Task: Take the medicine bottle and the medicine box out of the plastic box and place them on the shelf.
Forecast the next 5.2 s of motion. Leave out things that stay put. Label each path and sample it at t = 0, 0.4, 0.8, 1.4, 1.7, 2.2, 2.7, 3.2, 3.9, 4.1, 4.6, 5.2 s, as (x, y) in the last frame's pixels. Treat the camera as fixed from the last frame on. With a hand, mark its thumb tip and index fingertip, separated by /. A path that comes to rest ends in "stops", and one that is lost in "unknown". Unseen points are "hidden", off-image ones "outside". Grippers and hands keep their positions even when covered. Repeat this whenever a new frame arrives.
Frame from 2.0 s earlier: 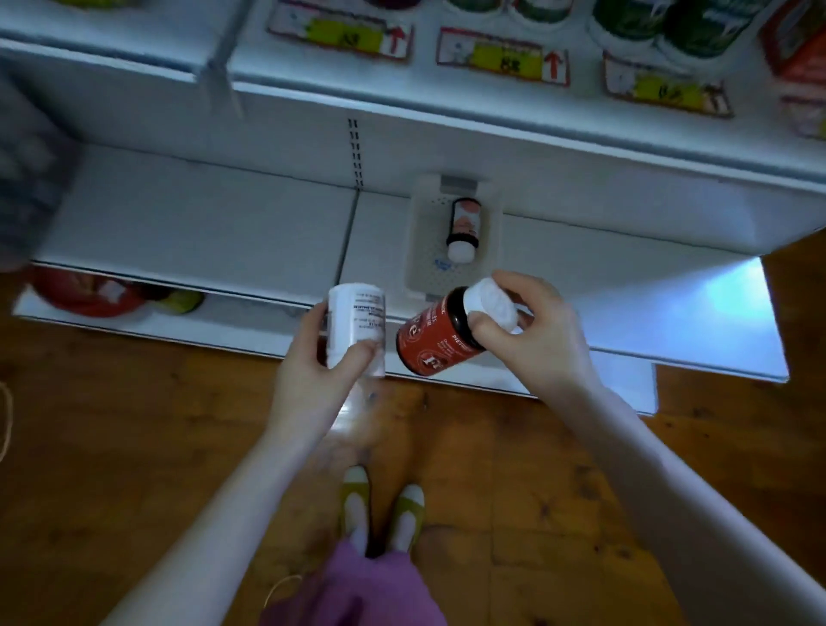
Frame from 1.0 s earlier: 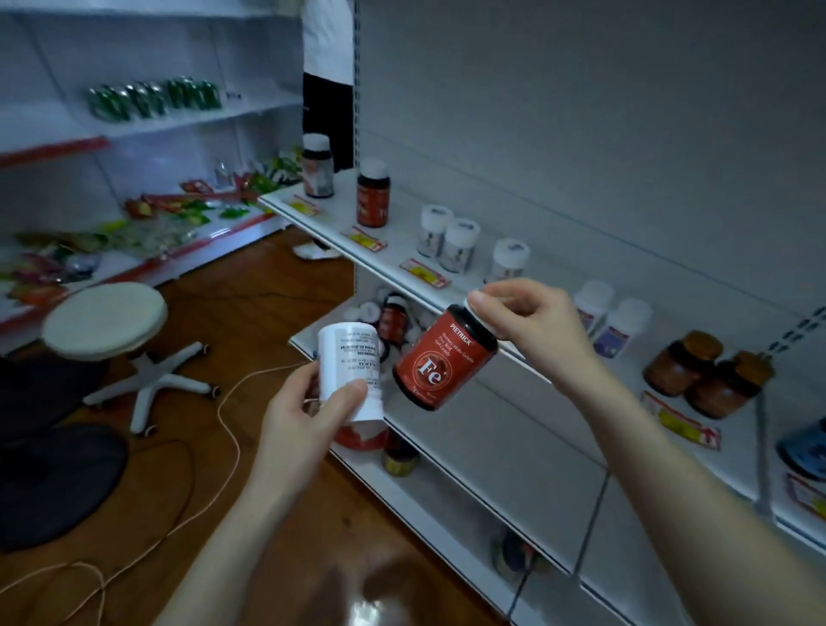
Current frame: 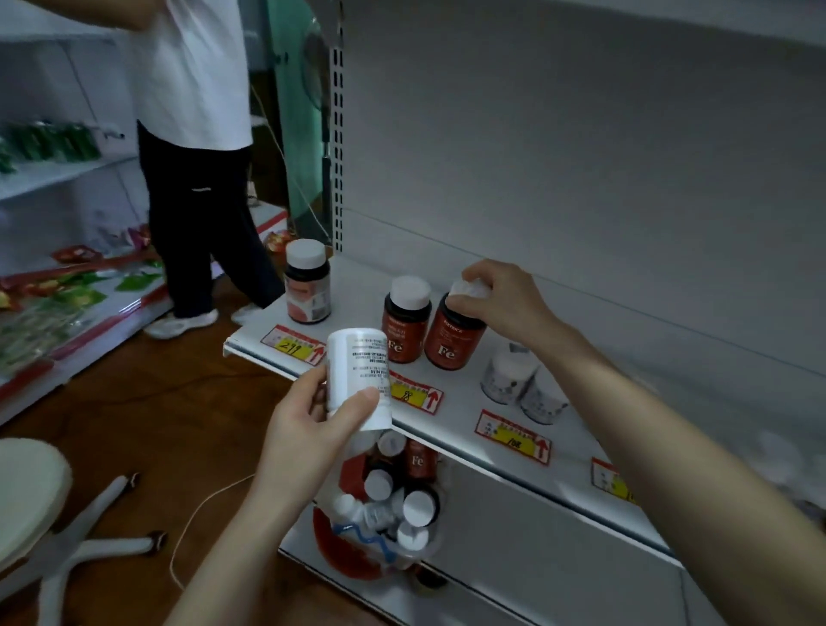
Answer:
white bottle with gold label: (359, 378) (323, 347) (332, 351) (372, 346) (410, 339) (398, 344) (408, 351) (432, 381) (582, 447) (677, 483) (746, 473) (696, 445)
left hand: (371, 389)/(356, 355) (338, 363)/(330, 336) (345, 368)/(338, 338) (403, 380)/(379, 317) (410, 377)/(381, 337) (393, 363)/(369, 313) (386, 338)/(401, 327) (430, 353)/(432, 353) (580, 413)/(586, 403) (662, 441)/(648, 425) (649, 543)/(607, 502) (627, 567)/(590, 519)
right hand: (445, 295)/(459, 270) (433, 308)/(450, 285) (437, 310)/(449, 287) (386, 295)/(391, 320) (451, 322)/(444, 310) (427, 378)/(431, 341) (440, 368)/(428, 359) (422, 426)/(460, 379) (621, 431)/(619, 425) (694, 427)/(682, 408) (739, 446)/(732, 430) (693, 430)/(687, 417)

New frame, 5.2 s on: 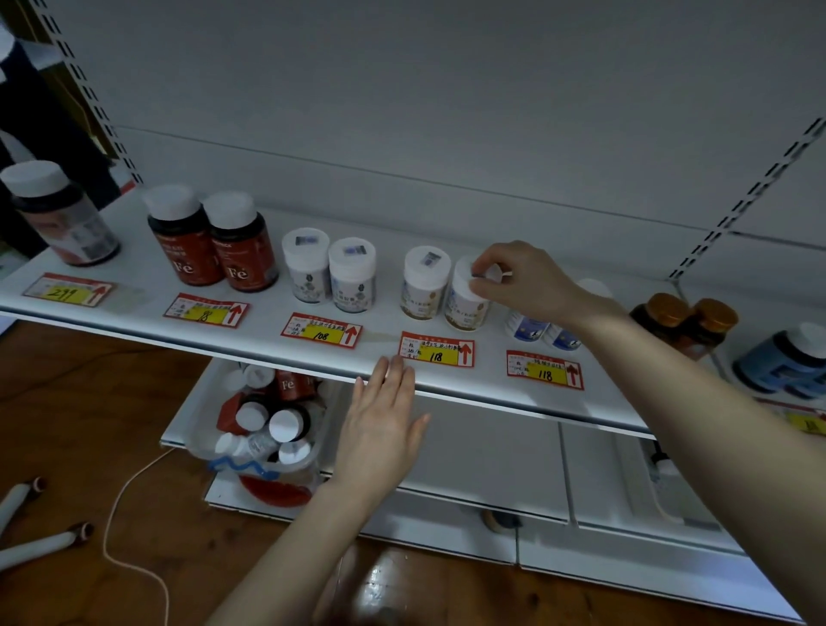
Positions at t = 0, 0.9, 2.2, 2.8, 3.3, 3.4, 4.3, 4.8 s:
dark bottle with pink and white label: (661, 458) (661, 458) (661, 458) (661, 458) (661, 458) (668, 446) (661, 460) (744, 554)
left hand: (423, 416)/(404, 386) (456, 431)/(443, 391) outside (801, 617)/(751, 583) (693, 527)/(672, 500) (690, 516)/(664, 491) (677, 516)/(646, 487) (774, 558)/(716, 532)
right hand: (470, 280)/(471, 271) (511, 259)/(502, 254) outside outside (716, 484)/(722, 467) (697, 472)/(706, 457) (698, 472)/(705, 453) outside

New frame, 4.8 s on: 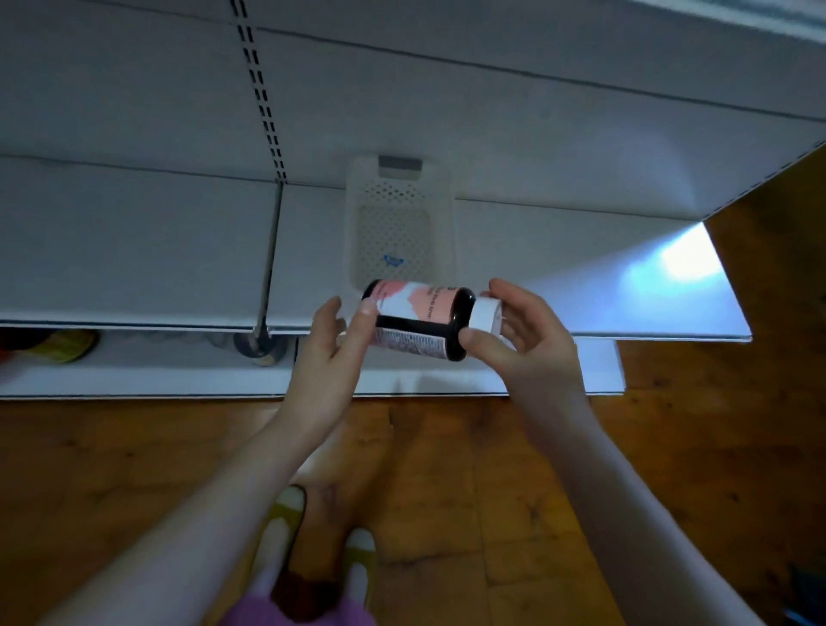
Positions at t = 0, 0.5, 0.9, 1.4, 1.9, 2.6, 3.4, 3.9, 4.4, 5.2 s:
dark bottle with pink and white label: (429, 320) (302, 341) outside hidden hidden hidden hidden hidden hidden hidden
left hand: (375, 297)/(352, 288) (27, 601)/(73, 404) unknown
right hand: (460, 332)/(485, 283) (313, 285)/(316, 249) unknown

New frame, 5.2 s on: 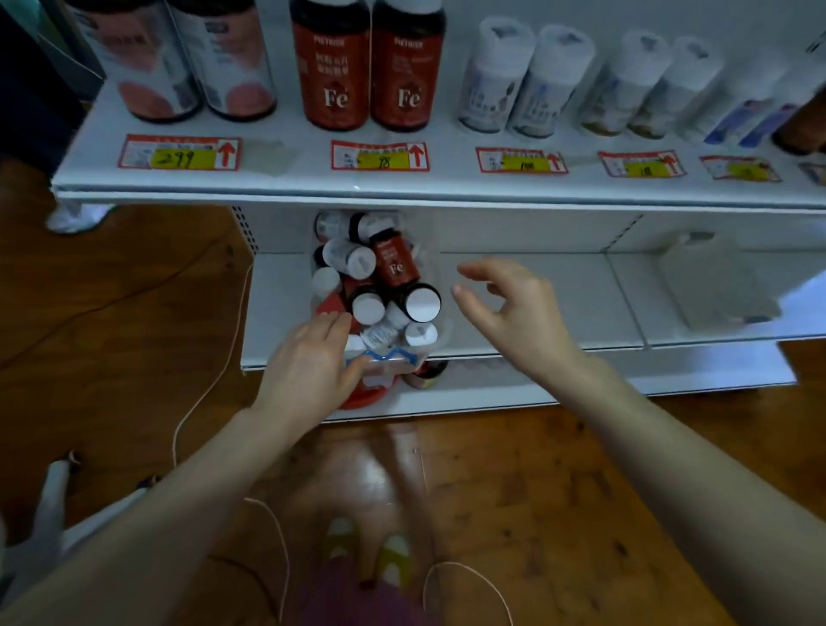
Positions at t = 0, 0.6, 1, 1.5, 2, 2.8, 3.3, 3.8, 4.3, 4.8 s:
dark bottle with pink and white label: (418, 301) (418, 301) (421, 301) (442, 314) (476, 341) (432, 205) outside outside outside outside
red Fe bottle with white cap: (364, 299) (364, 299) (368, 303) (374, 321) (365, 349) (232, 294) (156, 176) outside outside outside
left hand: (359, 365)/(338, 330) (367, 338)/(356, 296) (359, 341)/(355, 309) (377, 340)/(358, 308) (385, 364)/(351, 322) (185, 158)/(200, 115) outside outside outside outside
right hand: (452, 288)/(453, 270) (414, 323)/(427, 285) (419, 314)/(429, 279) (436, 330)/(458, 293) (488, 327)/(515, 290) (433, 95)/(473, 111) outside outside outside outside

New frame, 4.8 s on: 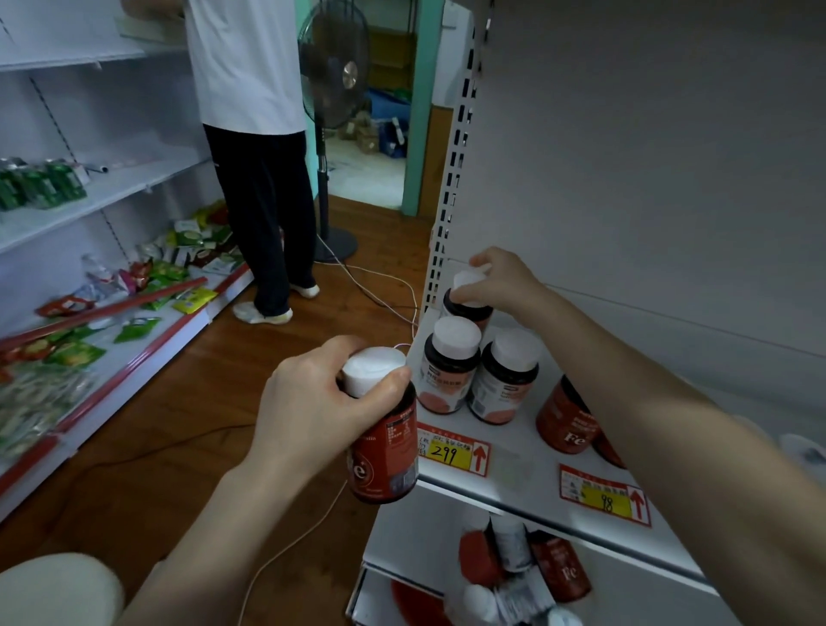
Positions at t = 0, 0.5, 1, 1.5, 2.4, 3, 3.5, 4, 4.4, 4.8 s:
red Fe bottle with white cap: (379, 427) (382, 420) (414, 410) (539, 371) (804, 477) (812, 453) (820, 429) (739, 325) (653, 316) (604, 340)
left hand: (404, 372)/(376, 342) (407, 371)/(377, 336) (430, 352)/(413, 329) (538, 274)/(530, 294) (763, 399)/(731, 365) (802, 535)/(744, 446) (748, 482)/(734, 414) (623, 510)/(560, 458) (586, 536)/(542, 505) (588, 537)/(542, 504)
right hand: (450, 293)/(470, 257) (443, 299)/(462, 273) (495, 253)/(497, 241) (559, 404)/(569, 352) outside/(732, 437) (808, 480)/(745, 416) (795, 340)/(765, 305) (731, 273)/(754, 242) (631, 281)/(650, 250) (583, 333)/(594, 312)

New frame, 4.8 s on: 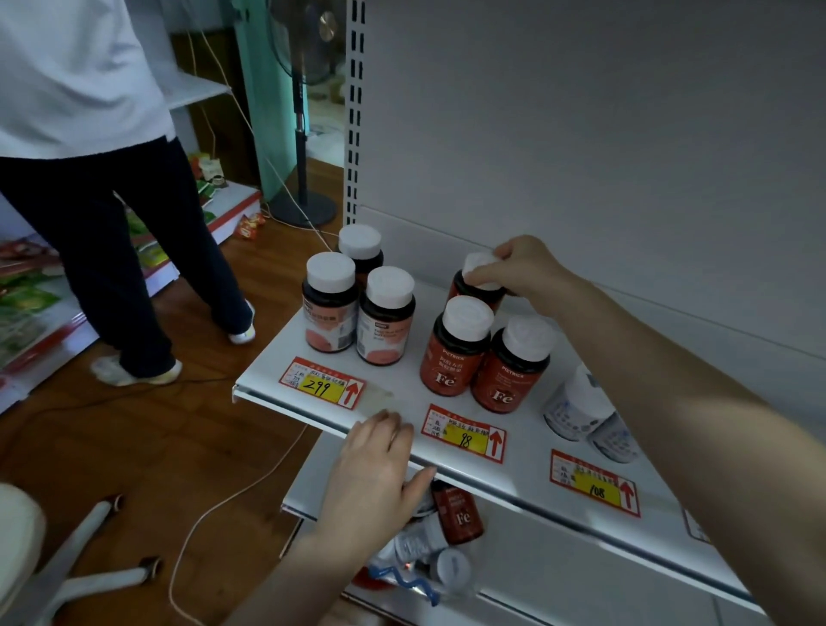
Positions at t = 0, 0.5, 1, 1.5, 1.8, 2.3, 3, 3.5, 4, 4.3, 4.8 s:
red Fe bottle with white cap: (457, 512) (457, 512) (457, 512) (457, 512) (457, 512) (451, 502) (474, 531) (489, 561) (483, 573) (470, 625) outside
white bottle with blue logo: (417, 489) (417, 489) (417, 489) (417, 489) (417, 489) (417, 489) (417, 489) (425, 479) (432, 491) (410, 560) outside
left hand: (431, 465)/(406, 439) (428, 465)/(405, 437) (452, 501)/(434, 468) outside (386, 618)/(368, 601) (390, 548)/(380, 504) (410, 511)/(390, 489) (433, 497)/(417, 452) (438, 517)/(432, 467) (422, 590)/(416, 527) outside/(368, 587)
right hand: (462, 277)/(484, 261) (465, 267)/(483, 266) (546, 275)/(533, 270) (546, 522)/(533, 501) (483, 571)/(479, 553) (447, 523)/(466, 504) (459, 536)/(482, 517) (469, 568)/(503, 539) (464, 583)/(500, 548) outside/(497, 598) outside

